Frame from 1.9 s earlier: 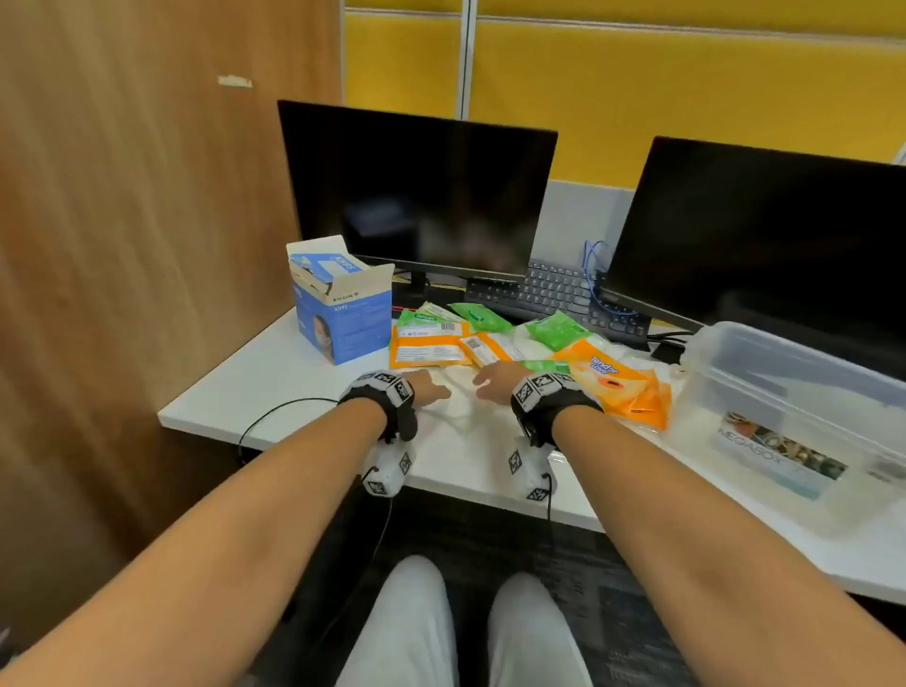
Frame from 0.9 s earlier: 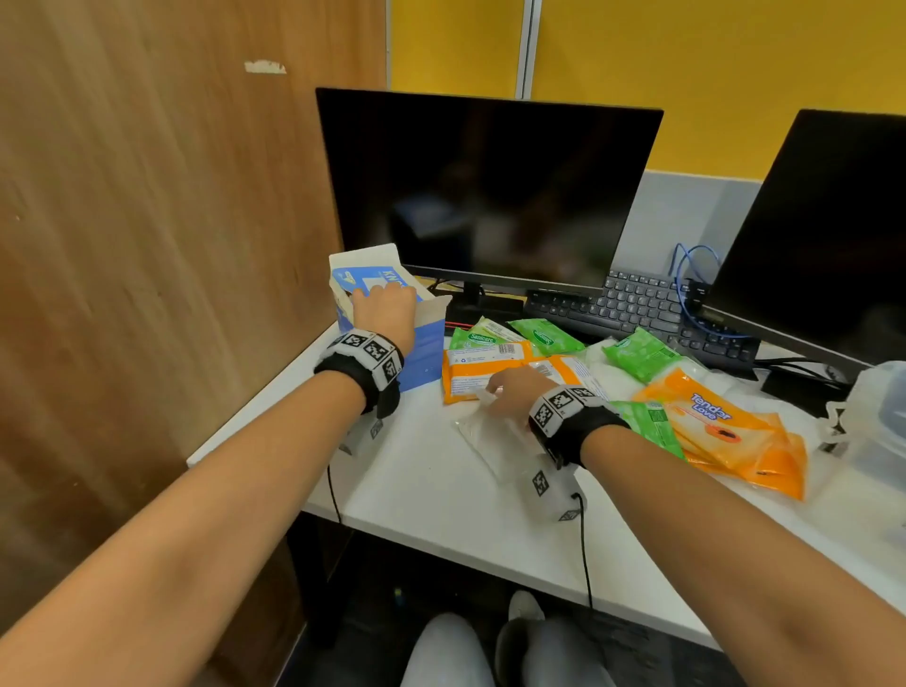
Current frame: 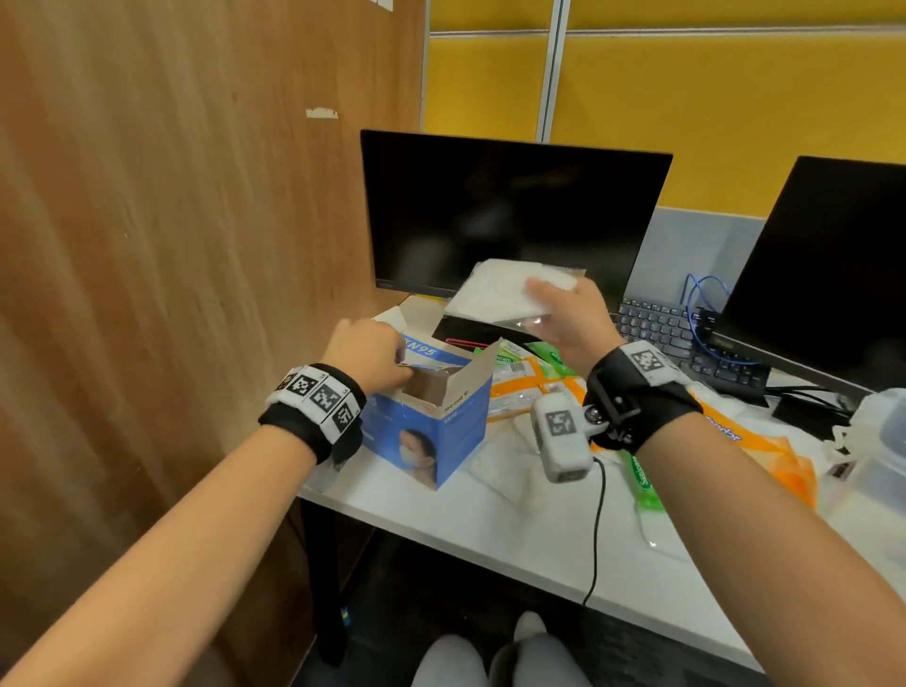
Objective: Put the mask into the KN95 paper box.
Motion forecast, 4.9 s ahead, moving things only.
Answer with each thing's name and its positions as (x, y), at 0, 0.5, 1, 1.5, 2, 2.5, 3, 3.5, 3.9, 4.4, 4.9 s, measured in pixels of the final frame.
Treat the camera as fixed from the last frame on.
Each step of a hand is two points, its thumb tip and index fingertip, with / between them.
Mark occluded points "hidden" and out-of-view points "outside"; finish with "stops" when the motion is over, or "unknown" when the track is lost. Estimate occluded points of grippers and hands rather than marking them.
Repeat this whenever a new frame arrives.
blue KN95 paper box: (429, 407) (427, 406) (442, 431) (441, 440) (458, 430) (468, 429) (463, 429) (477, 432) (469, 442) (478, 437) (477, 431)
white mask in clear wrapper: (507, 293) (465, 283) (456, 358) hidden hidden hidden hidden hidden hidden hidden hidden
white mask in clear wrapper: (507, 467) (507, 467) (507, 467) (507, 467) (507, 467) (541, 494) (580, 387) (488, 333) hidden hidden hidden
left hand: (411, 359)/(401, 351) (379, 267)/(377, 248) (332, 340)/(349, 331) (383, 361)/(396, 346) (401, 384)/(407, 345) (413, 372)/(424, 349) (408, 375)/(439, 353) (418, 377)/(441, 357) (436, 360)/(435, 351) (423, 388)/(431, 352) (423, 383)/(439, 352)
right hand: (531, 285)/(529, 281) (498, 286)/(499, 254) (462, 347)/(466, 332) (426, 383)/(433, 378) (504, 325)/(498, 339) (550, 549)/(551, 468) (587, 369)/(596, 356) (519, 330)/(501, 277) (468, 402)/(460, 387) (467, 362)/(470, 362) (530, 477)/(555, 446)

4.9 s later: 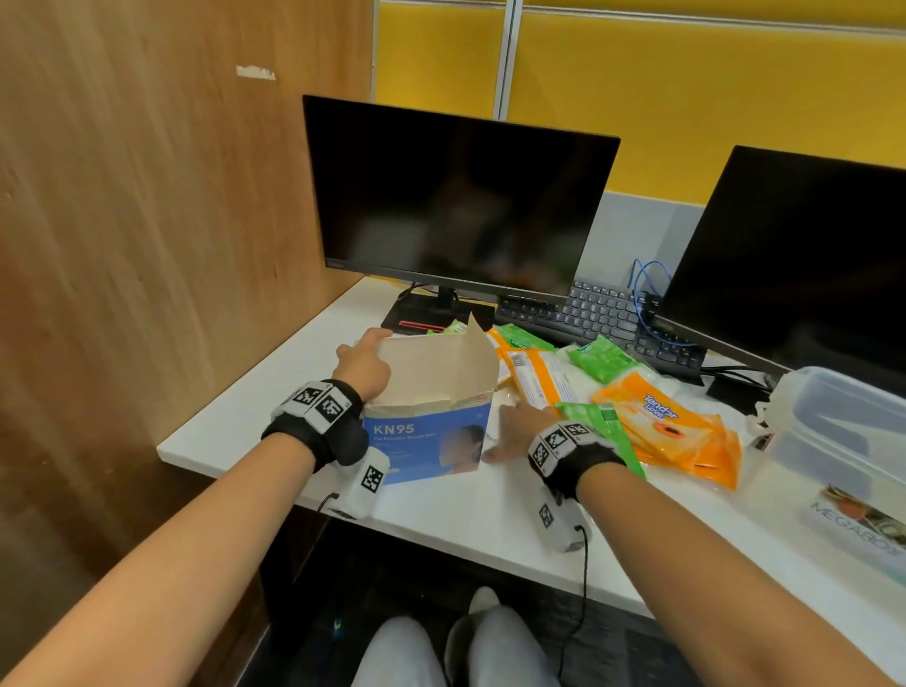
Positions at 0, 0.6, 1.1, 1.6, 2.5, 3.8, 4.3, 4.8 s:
blue KN95 paper box: (428, 414) (435, 419) (493, 429) (486, 433) (494, 433) (518, 427) (519, 434) (507, 433)
white mask in clear wrapper: (501, 425) (539, 337) (498, 347) hidden hidden hidden hidden hidden
white mask in clear wrapper: (640, 516) (640, 516) (640, 516) (640, 516) (640, 516) (636, 505) (642, 314) hidden
left hand: (369, 366)/(387, 334) (376, 361)/(393, 336) (442, 369)/(449, 340) (456, 357)/(450, 337) (460, 382)/(457, 337) (470, 378)/(478, 345) (466, 365)/(489, 342) (468, 369)/(486, 343)
right hand: (479, 458)/(504, 427) (565, 338)/(572, 319) (543, 337)/(514, 320) (458, 408)/(457, 398) (471, 392)/(471, 408) (641, 490)/(649, 434) (634, 284)/(650, 257) (549, 380)/(548, 390)

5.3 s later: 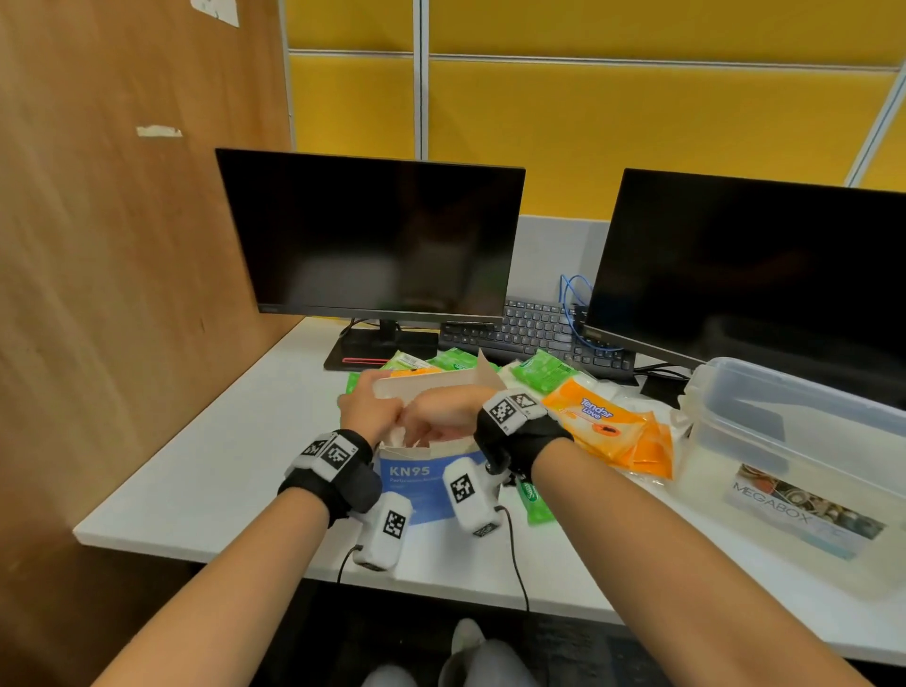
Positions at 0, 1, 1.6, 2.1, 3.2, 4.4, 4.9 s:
blue KN95 paper box: (432, 460) (447, 431) (449, 428) (448, 433) (441, 436) (471, 426) (469, 423)
green wipes pack: (535, 499) (535, 499) (521, 460) (564, 475) stops
left hand: (396, 404)/(390, 373) (394, 386)/(399, 358) (394, 385)/(399, 357) (389, 390)/(401, 357) (393, 387)/(400, 358) (429, 386)/(418, 353) (430, 386)/(419, 353)
right hand: (407, 436)/(401, 447) (496, 436)/(494, 419) (511, 414)/(509, 413) (510, 312)/(509, 308) (453, 376)/(459, 377) (516, 420)/(526, 396) (541, 368)/(535, 378)

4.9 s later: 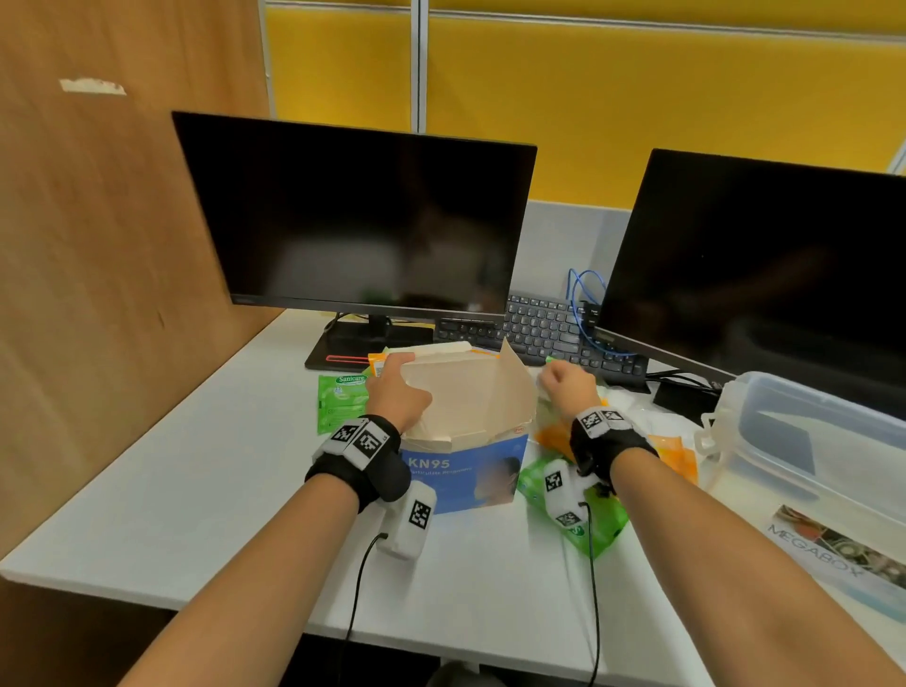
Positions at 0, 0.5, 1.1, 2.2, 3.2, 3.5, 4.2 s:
blue KN95 paper box: (464, 439) (464, 450) (456, 461) (475, 446) (473, 449) (471, 450) (456, 457)
white mask in clear wrapper: (544, 397) (533, 301) hidden hidden hidden hidden hidden
white mask in clear wrapper: hidden hidden hidden hidden (524, 297) (507, 372) hidden
left hand: (421, 397)/(410, 357) (419, 401)/(409, 366) (430, 394)/(411, 371) (435, 392)/(416, 363) (436, 394)/(417, 365) (435, 394)/(417, 365) (451, 379)/(417, 365)
right hand: (546, 377)/(540, 387) (601, 254)/(592, 255) (484, 417)/(486, 410) (559, 457)/(546, 414) (565, 279)/(576, 292) (519, 335)/(521, 337) (440, 442)/(437, 437)

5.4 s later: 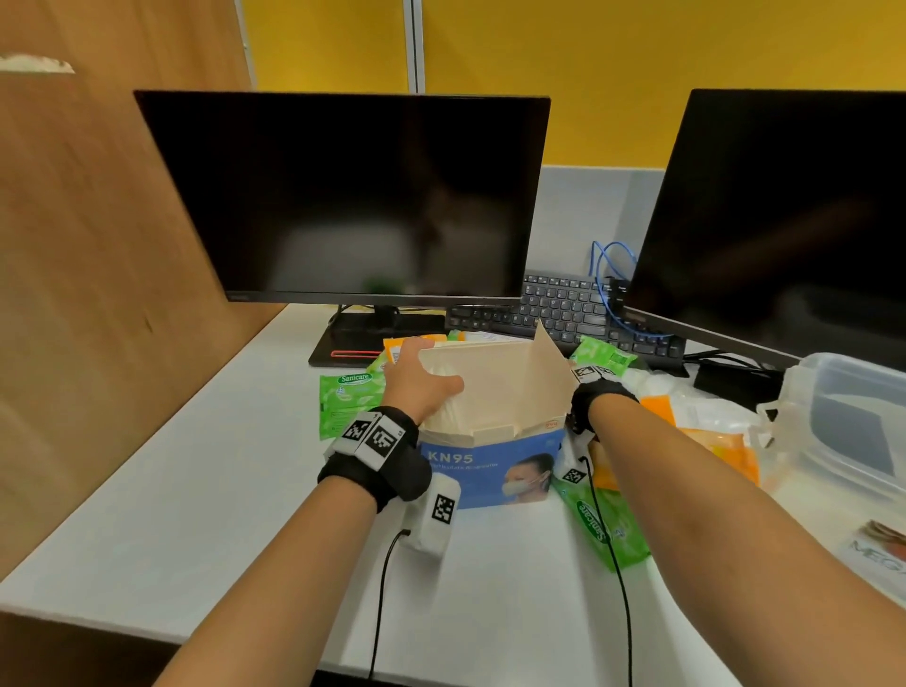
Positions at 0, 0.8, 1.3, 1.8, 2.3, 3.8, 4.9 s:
blue KN95 paper box: (493, 432) (499, 463) (497, 477) (490, 474) (510, 461) (514, 451) (509, 464)
white mask in clear wrapper: hidden (560, 277) (519, 382) hidden hidden hidden hidden
left hand: (458, 380)/(430, 345) (459, 408)/(423, 371) (458, 410)/(423, 376) (473, 398)/(422, 374) (479, 399)/(435, 372) (480, 393)/(441, 368) (494, 404)/(439, 376)
right hand: (560, 375)/(576, 342) (585, 274)/(592, 255) (510, 354)/(538, 353) (491, 443)/(500, 432) (564, 330)/(552, 336) (629, 263)/(638, 231) (506, 426)/(496, 435)

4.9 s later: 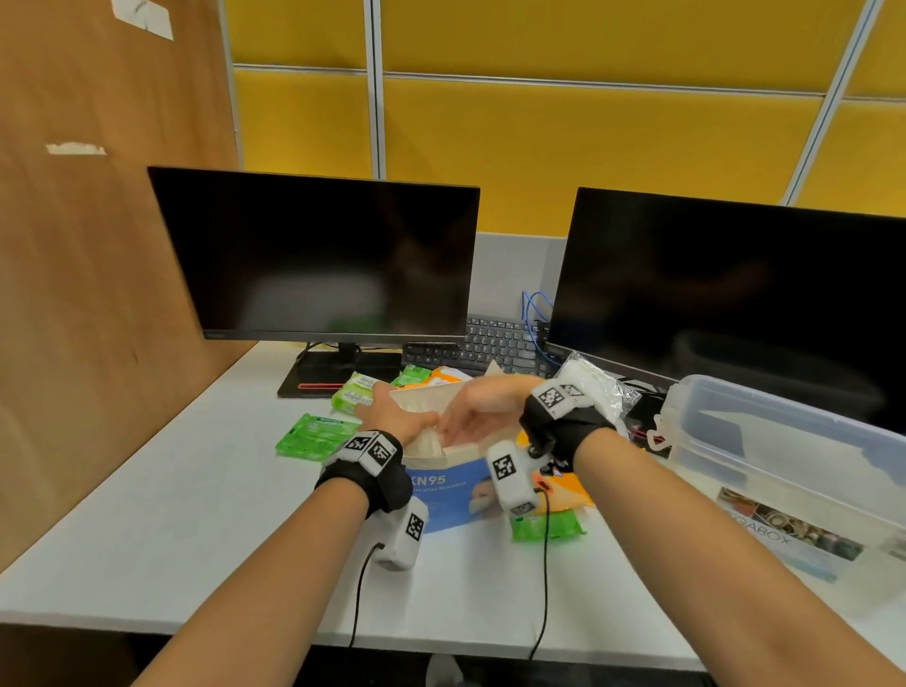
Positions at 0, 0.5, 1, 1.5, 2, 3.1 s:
blue KN95 paper box: (453, 465) (456, 458) (455, 459) (457, 467) (432, 475) (439, 463)
white mask in clear wrapper: (595, 385) (576, 386) (550, 363) (480, 404) hidden hidden
left hand: (441, 415)/(396, 395) (437, 413)/(394, 392) (436, 411)/(395, 390) (435, 410)/(395, 391) (440, 390)/(450, 384) (461, 430)/(458, 425)
right hand: (448, 427)/(441, 436) (595, 412)/(618, 391) (566, 363)/(571, 364) (483, 368)/(483, 354) (437, 429)/(431, 428) (590, 430)/(625, 410)

